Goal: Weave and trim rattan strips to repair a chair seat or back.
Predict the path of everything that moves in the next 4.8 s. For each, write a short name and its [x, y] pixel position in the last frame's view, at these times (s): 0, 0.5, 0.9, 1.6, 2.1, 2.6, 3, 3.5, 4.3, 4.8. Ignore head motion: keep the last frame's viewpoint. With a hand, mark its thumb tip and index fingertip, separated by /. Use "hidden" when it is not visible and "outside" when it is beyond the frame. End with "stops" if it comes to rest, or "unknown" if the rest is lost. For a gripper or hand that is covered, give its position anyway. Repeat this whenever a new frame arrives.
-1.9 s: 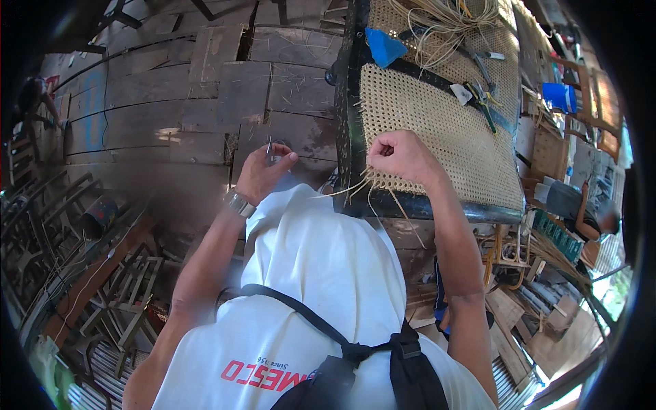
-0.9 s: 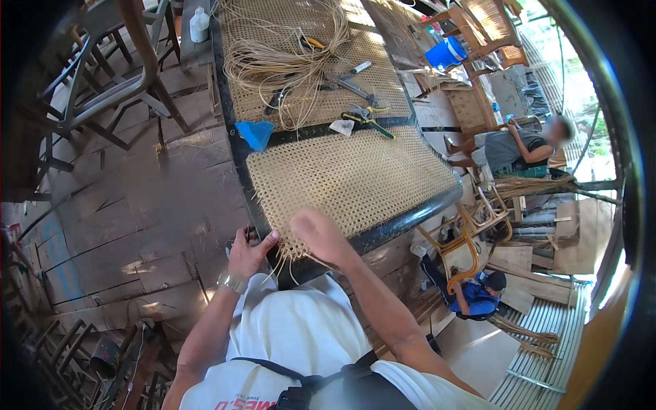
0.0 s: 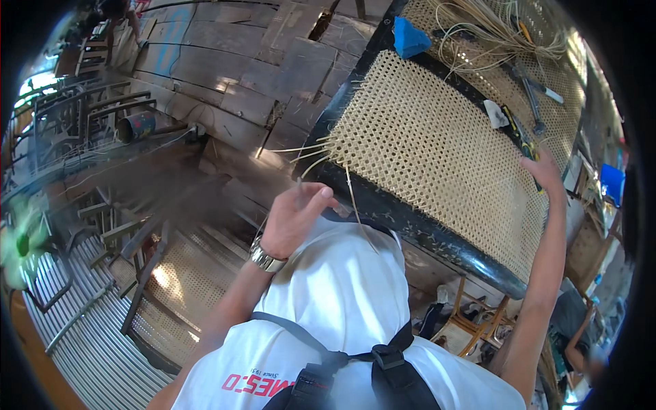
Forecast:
small metal knife: [300, 187] [329, 189] [336, 188] [340, 179] [343, 173] [317, 164] [323, 163] [330, 162] [335, 162] [331, 154]
green and yellow handled cutters: [531, 156] [406, 227] [381, 213] [521, 165] [524, 171] [528, 176] stops
black and yellow screwdriver: [508, 117] [508, 117] [508, 117] [508, 117] [508, 117] [534, 145] [406, 141] [396, 133] [400, 119] [387, 132]
short rattan strip end: [355, 203] [356, 205] [362, 218] hidden hidden hidden hidden hidden hidden hidden
left hand: [328, 191]/[330, 194] [356, 192]/[359, 197] [359, 192]/[363, 198] [276, 201]/[268, 193] [354, 177]/[351, 163] [338, 157]/[331, 152] [338, 163]/[340, 155] stops
right hand: [525, 159]/[541, 146] [411, 235]/[399, 229] [381, 214]/[386, 220] [507, 173]/[524, 164] [510, 129]/[519, 119] [532, 141]/[530, 131] [403, 142]/[396, 147] [383, 140]/[380, 143] [384, 129]/[391, 124] [370, 147]/[383, 140]

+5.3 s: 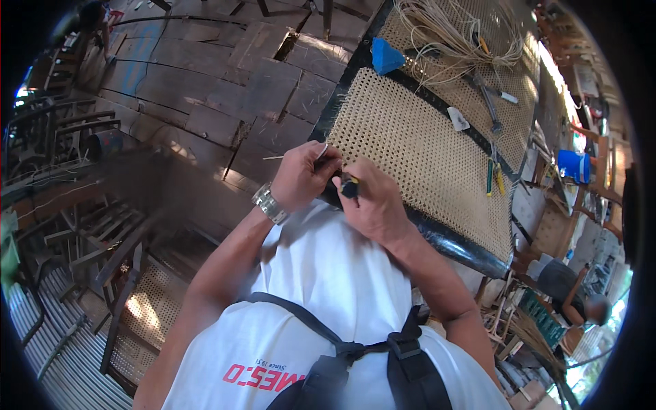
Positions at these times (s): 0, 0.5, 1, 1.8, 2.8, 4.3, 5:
small metal knife: [322, 153] [333, 166] [337, 176] [344, 190] hidden hidden [299, 199]
black and yellow screwdriver: [348, 184] [408, 142] [376, 136] [424, 141] [444, 157] [388, 139] [431, 125]
left hand: [336, 162]/[337, 155] [340, 166]/[341, 158] [332, 168]/[331, 162] [338, 182]/[339, 170] [330, 155]/[321, 150] [335, 167]/[337, 159] [319, 182]/[313, 176]
right hand: [339, 180]/[347, 172] [409, 133]/[400, 140] [370, 133]/[362, 140] [422, 135]/[408, 140] [446, 153]/[439, 139] [356, 127]/[370, 145] [427, 92]/[418, 119]

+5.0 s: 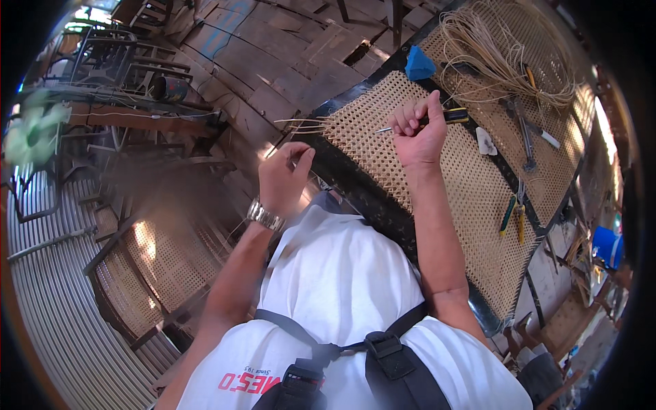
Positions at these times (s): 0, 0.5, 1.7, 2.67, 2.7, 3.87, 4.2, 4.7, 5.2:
small metal knife: [291, 163] hidden hidden hidden hidden [272, 96] [367, 33] [462, 82] [490, 116]
black and yellow screwdriver: [430, 120] [380, 102] [347, 120] [498, 154] [501, 155] [512, 150] stops
bundle of rattan strips: [507, 67] [507, 67] [507, 67] [507, 67] [507, 67] [504, 53] [526, 77] [522, 103] [521, 108]
left hand: [314, 155]/[311, 148] [327, 144]/[286, 143] [317, 133]/[311, 133] [284, 188]/[281, 197] [284, 195]/[281, 203] [300, 99]/[299, 106] [390, 44]/[386, 51] [479, 98]/[477, 99] [513, 132]/[502, 129]
right hand: [437, 91]/[423, 116] [393, 86]/[379, 89] [345, 140]/[348, 129] [492, 161]/[497, 159] [496, 160]/[501, 158] [452, 44]/[461, 47] [536, 132]/[539, 125] [507, 157]/[510, 150] [491, 151]/[494, 146]

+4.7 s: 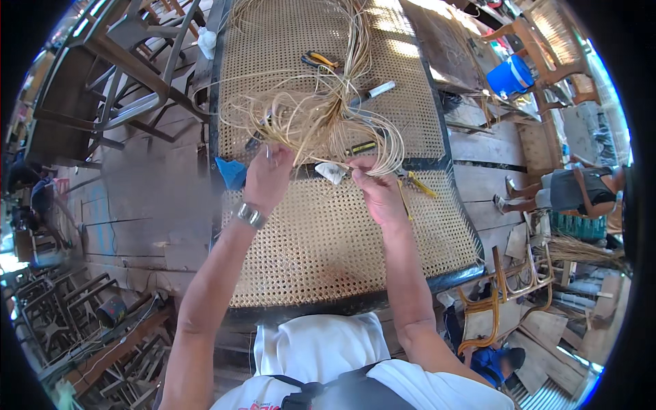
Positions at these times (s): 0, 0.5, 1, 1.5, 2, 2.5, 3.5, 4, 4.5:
small metal knife: [270, 156] [311, 168] [315, 189] [302, 196] hidden hidden [293, 199] [281, 196] [299, 191]
bundle of rattan strips: [330, 108] [332, 114] [329, 114] [321, 119] [319, 120] [317, 117] [318, 116] [313, 115] [308, 120]
left hand: [293, 154]/[293, 152] [339, 159]/[331, 159] [347, 165]/[345, 166] [327, 173]/[325, 167] [310, 173]/[285, 144] [331, 184]/[325, 177] [311, 177]/[309, 177] [304, 189]/[301, 182] [326, 185]/[328, 185]
right hand: [357, 174]/[355, 164] [340, 185]/[339, 177] [348, 192]/[343, 174] [346, 190]/[340, 186] [341, 192]/[337, 189] [340, 193]/[333, 186] [342, 194]/[340, 189] [338, 192]/[335, 185] [333, 193]/[330, 187]

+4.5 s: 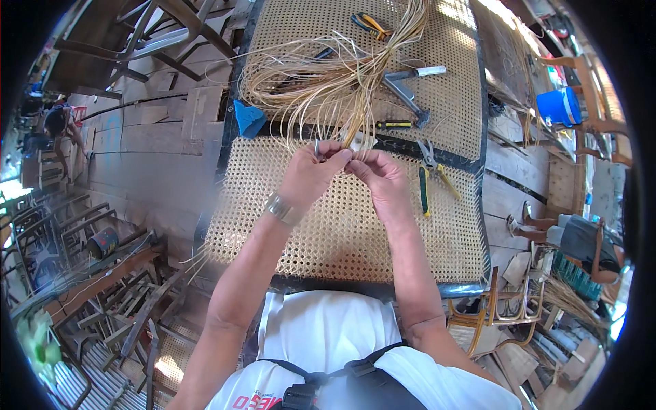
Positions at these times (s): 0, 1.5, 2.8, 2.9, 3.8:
small metal knife: [317, 153] [301, 175] [290, 172] [275, 186] hidden
bundle of rattan strips: [343, 80] [339, 82] [348, 55] [348, 53] [347, 20]
long single rattan strip: hidden hidden [332, 126] [327, 139] hidden
left hand: [348, 153]/[350, 154] [327, 150]/[330, 148] [315, 130]/[333, 126] [312, 171]/[319, 173] [278, 346]/[279, 347]
right hand: [354, 164]/[352, 157] [352, 146]/[349, 145] [361, 60]/[335, 69] [363, 51]/[346, 55] [359, 24]/[359, 33]

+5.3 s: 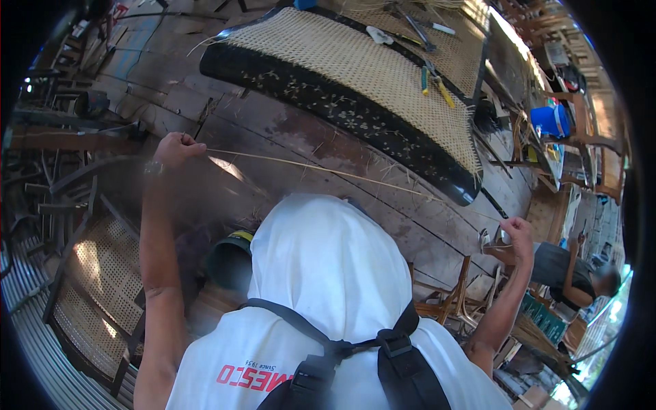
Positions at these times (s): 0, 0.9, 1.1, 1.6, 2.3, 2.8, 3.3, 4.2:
small metal knife: hidden hidden hidden [315, 152] [249, 196] [266, 136] [267, 154] [274, 138]
long single rattan strip: [348, 174] [336, 159] [324, 154] [333, 151] [328, 163] [312, 164] [305, 144] [304, 140]
left hand: [203, 147]/[192, 152] [332, 162]/[326, 158] [254, 134]/[241, 136] [341, 149]/[343, 160] [259, 193]/[273, 187] [279, 139]/[286, 138] [273, 149]/[287, 146] [300, 144]/[299, 141]
right hand: [503, 221]/[504, 226] [355, 168]/[345, 147] [383, 177]/[379, 180] [355, 178]/[350, 180] [347, 184]/[339, 174] [331, 188]/[325, 188] [328, 168]/[325, 170] [316, 179]/[312, 186]

